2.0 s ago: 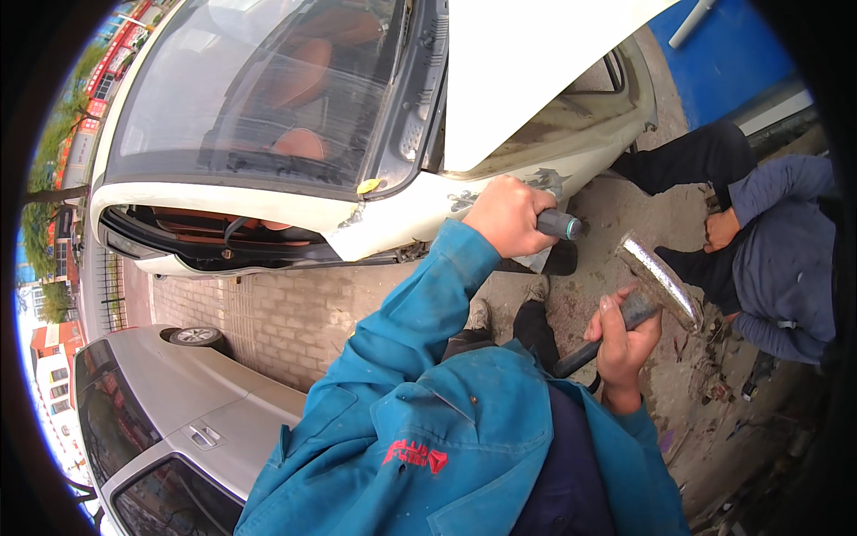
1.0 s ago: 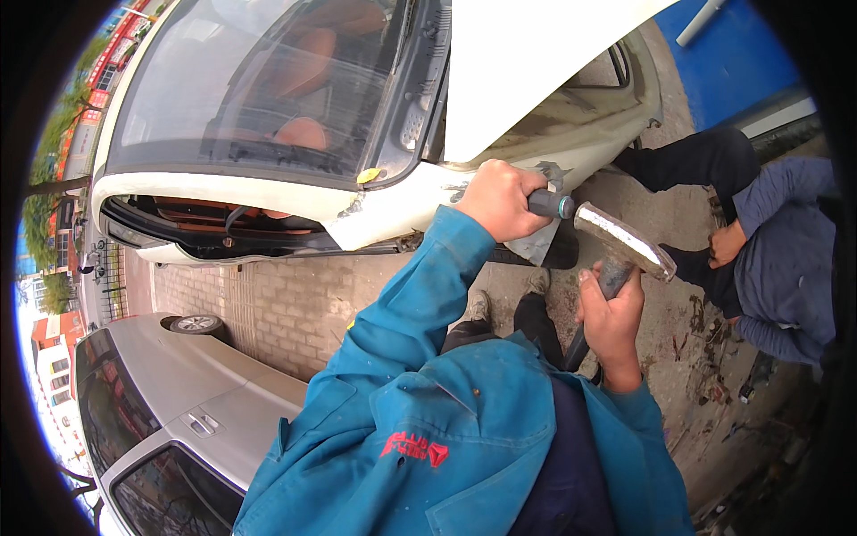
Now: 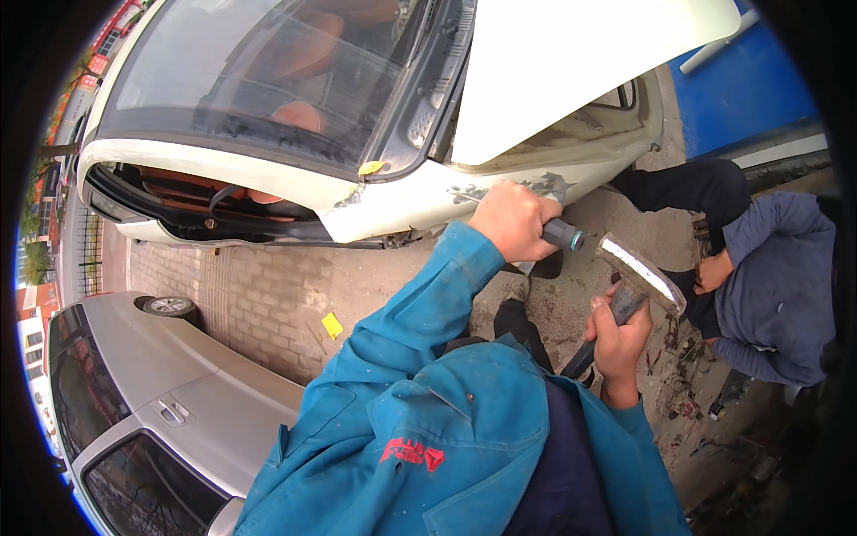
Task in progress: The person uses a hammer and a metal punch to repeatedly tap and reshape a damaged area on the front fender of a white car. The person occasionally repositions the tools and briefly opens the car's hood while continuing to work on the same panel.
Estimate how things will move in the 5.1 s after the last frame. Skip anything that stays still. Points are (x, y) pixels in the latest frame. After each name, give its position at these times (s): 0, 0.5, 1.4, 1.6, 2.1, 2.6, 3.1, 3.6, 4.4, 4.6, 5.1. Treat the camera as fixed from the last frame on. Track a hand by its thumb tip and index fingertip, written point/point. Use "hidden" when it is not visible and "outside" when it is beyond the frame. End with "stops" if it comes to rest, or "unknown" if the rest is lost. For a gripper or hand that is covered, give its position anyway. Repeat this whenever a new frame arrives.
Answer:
metal hammer: (624, 304) (628, 299) (623, 256) (655, 255) (682, 250) (647, 249) (669, 137) (627, 227) (611, 242) (641, 259) (642, 257)
metal punch with black and teal handle: (546, 228) (541, 213) (541, 193) (533, 187) (534, 194) (527, 202) (475, 186) (503, 195) (519, 194) (511, 200) (544, 203)
left hand: (553, 235)/(534, 225) (555, 223)/(536, 214) (554, 199)/(538, 194) (549, 193)/(532, 190) (544, 194)/(532, 191) (540, 192)/(526, 197) (497, 173)/(481, 182) (517, 185)/(504, 192) (530, 186)/(518, 191) (529, 187)/(517, 195) (553, 198)/(545, 196)
right hand: (597, 298)/(607, 293) (597, 292)/(602, 287) (598, 252)/(605, 248) (624, 250)/(627, 248) (646, 242)/(647, 237) (619, 250)/(619, 233) (672, 109)/(673, 110) (619, 229)/(614, 205) (606, 250)/(603, 227) (614, 259)/(611, 243) (620, 260)/(615, 252)

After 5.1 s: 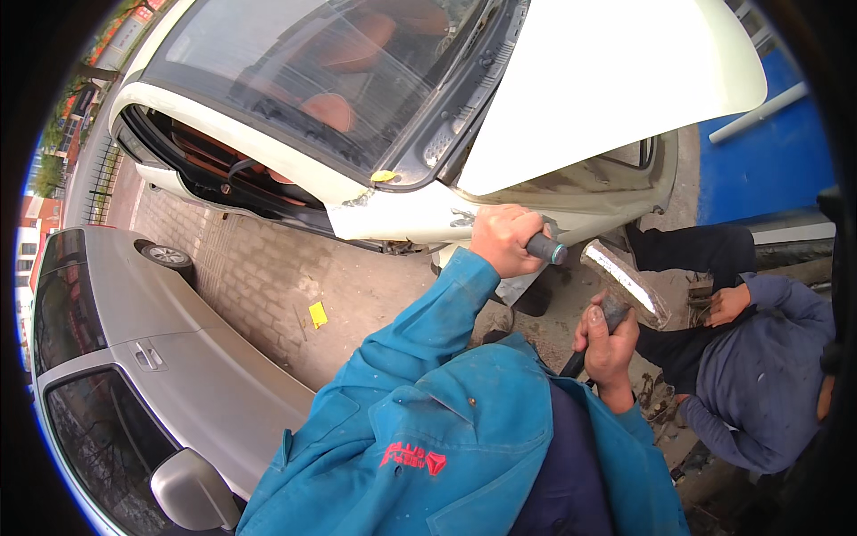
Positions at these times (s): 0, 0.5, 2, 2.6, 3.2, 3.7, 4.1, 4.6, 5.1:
metal hammer: (613, 311) (602, 308) (606, 314) (644, 311) (615, 299) (635, 318) (641, 312) (610, 311) (587, 310)
metal punch with black and teal handle: (532, 243) (525, 245) (519, 224) (511, 223) (517, 230) (527, 228) (529, 226) (527, 231) (522, 224)
left hand: (542, 239)/(534, 236) (535, 243)/(526, 239) (533, 217)/(518, 219) (527, 208)/(509, 216) (526, 219)/(516, 220) (535, 226)/(529, 221) (538, 223)/(529, 221) (538, 229)/(527, 227) (530, 227)/(523, 223)
right hand: (590, 309)/(589, 301) (578, 309)/(577, 300) (578, 309)/(580, 295) (617, 307)/(618, 275) (590, 293)/(592, 280) (608, 305)/(608, 283) (606, 298)/(604, 290) (595, 298)/(596, 294) (569, 308)/(571, 311)

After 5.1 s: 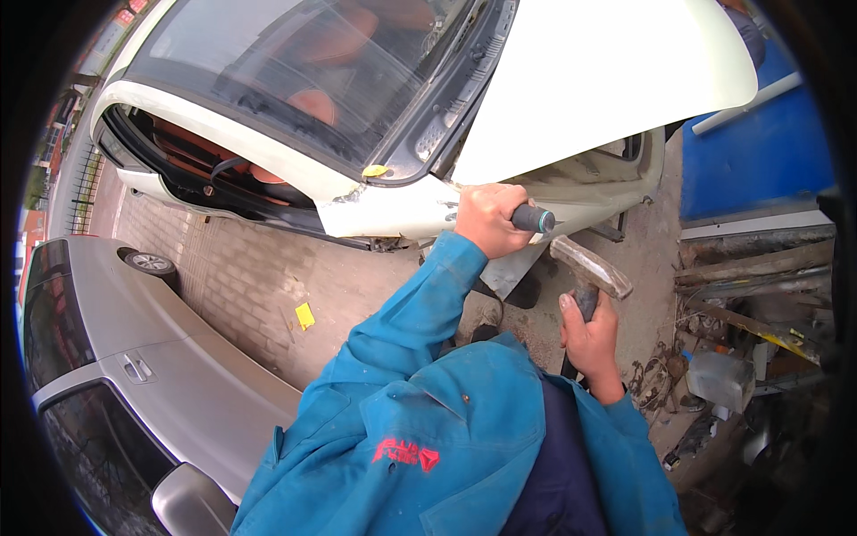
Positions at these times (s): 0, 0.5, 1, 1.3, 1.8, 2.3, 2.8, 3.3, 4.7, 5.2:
metal hammer: (587, 299) (600, 313) (605, 357) (632, 356) (677, 294) (681, 185) (632, 78) (613, 48) (692, 280) (684, 267)
metal punch with black and teal handle: (520, 216) (506, 233) (492, 232) (587, 279) (651, 219) (640, 136) (635, 148) (641, 151) (692, 209) (655, 281)
left hand: (527, 219)/(520, 215) (516, 229)/(512, 228) (505, 233)/(494, 233) (590, 285)/(586, 277) (650, 228)/(654, 214) (647, 141)/(638, 133) (636, 147)/(636, 142) (641, 151)/(641, 145) (692, 213)/(694, 203) (660, 280)/(655, 278)
right hand: (569, 298)/(570, 301) (582, 308)/(592, 289) (596, 356)/(601, 360) (626, 358)/(629, 361) (674, 292)/(672, 287) (677, 176)/(676, 178) (628, 70)/(625, 72) (610, 44)/(609, 46) (691, 286)/(690, 287) (680, 264)/(679, 267)

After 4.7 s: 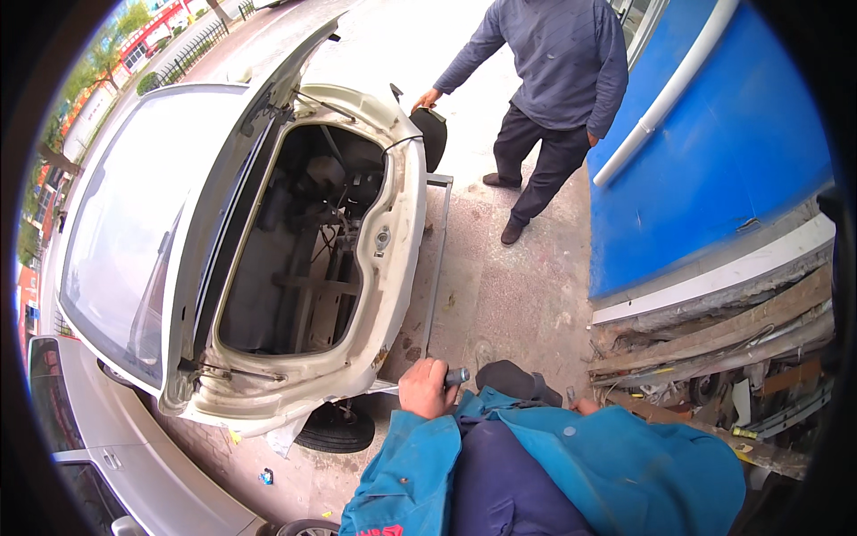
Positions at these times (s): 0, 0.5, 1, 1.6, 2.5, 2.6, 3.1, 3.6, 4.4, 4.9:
metal hammer: (572, 398) (548, 393) (505, 367) (450, 303) (476, 301) (474, 303) (476, 323) (498, 396) (562, 388) (519, 414)
metal punch with black and teal handle: (445, 381) (416, 457) (473, 418) (461, 328) (484, 327) (484, 330) (484, 355) (494, 409) (476, 477) (382, 513)
left hand: (452, 382)/(441, 376) (429, 453)/(415, 454) (493, 414)/(493, 387) (465, 333)/(459, 299) (493, 326)/(478, 302) (493, 328)/(478, 305) (489, 362)/(481, 325) (516, 404)/(510, 386) (488, 473)/(477, 461) (395, 502)/(382, 509)
right hand: (569, 406)/(570, 407) (541, 390)/(540, 394) (500, 359)/(497, 366) (456, 228)/(464, 218) (427, 137)/(433, 122) (428, 139)/(433, 128) (488, 300)/(491, 309) (480, 388)/(477, 397) (548, 382)/(548, 385) (521, 424)/(520, 418)

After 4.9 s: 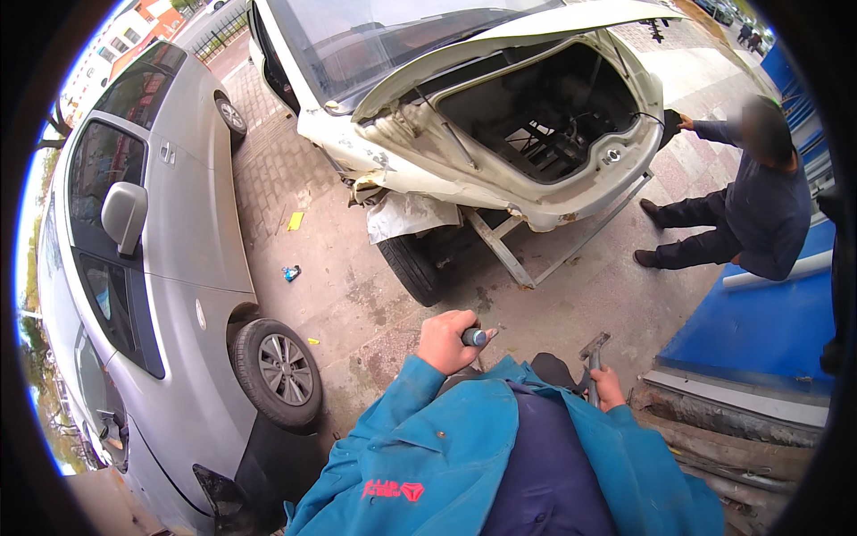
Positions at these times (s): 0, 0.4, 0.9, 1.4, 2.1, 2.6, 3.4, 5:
metal hammer: (593, 366) (565, 295) (495, 215) (445, 199) (396, 146) (372, 116) (371, 90) (375, 93)
metal punch with black and teal handle: (467, 336) (441, 277) (393, 197) (368, 147) (353, 122) (327, 128) (345, 98) (351, 102)
left hand: (492, 333)/(473, 332) (462, 264)/(446, 267) (414, 179)/(398, 182) (388, 134)/(372, 135) (369, 109)/(356, 115) (344, 109)/(337, 121) (351, 80)/(346, 93) (357, 84)/(349, 99)
right hand: (589, 374)/(589, 371) (553, 313)/(555, 279) (478, 229)/(477, 217) (423, 209)/(431, 207) (373, 156)/(387, 154) (356, 121)/(367, 119) (353, 97)/(368, 100) (360, 100)/(372, 105)

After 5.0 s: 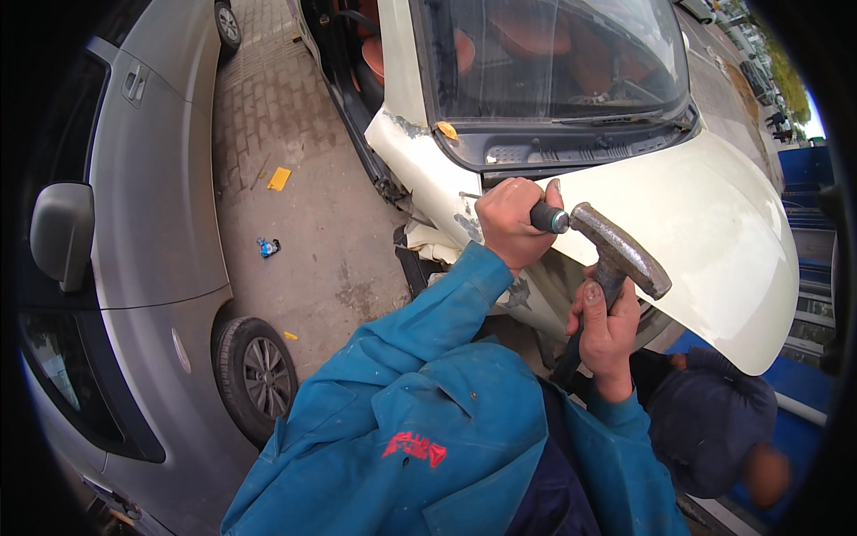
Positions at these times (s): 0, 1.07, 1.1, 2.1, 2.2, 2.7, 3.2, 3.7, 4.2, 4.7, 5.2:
metal hammer: (608, 280) (621, 314) (625, 314) (614, 322) (611, 323) (608, 325) (601, 316) (626, 342) (571, 318) (578, 345) (571, 356)
metal punch with black and teal handle: (536, 214) (539, 239) (539, 238) (533, 277) (538, 264) (535, 252) (536, 243) (536, 241) (523, 238) (522, 262) (516, 256)
left hand: (554, 186)/(537, 209) (561, 215)/(540, 231) (560, 214)/(540, 231) (551, 248)/(532, 264) (559, 242)/(539, 257) (554, 225)/(540, 241) (556, 218)/(541, 233) (556, 218)/(544, 229) (538, 214)/(526, 227) (546, 243)/(525, 253) (542, 240)/(522, 249)
right hand: (589, 282)/(582, 272) (605, 318)/(597, 300) (604, 320)/(596, 302) (594, 325)/(583, 312) (591, 327)/(581, 313) (588, 329)/(581, 315) (580, 321)/(581, 305) (605, 339)/(604, 317) (550, 324)/(554, 311) (557, 345)/(558, 331) (547, 353)/(555, 333)

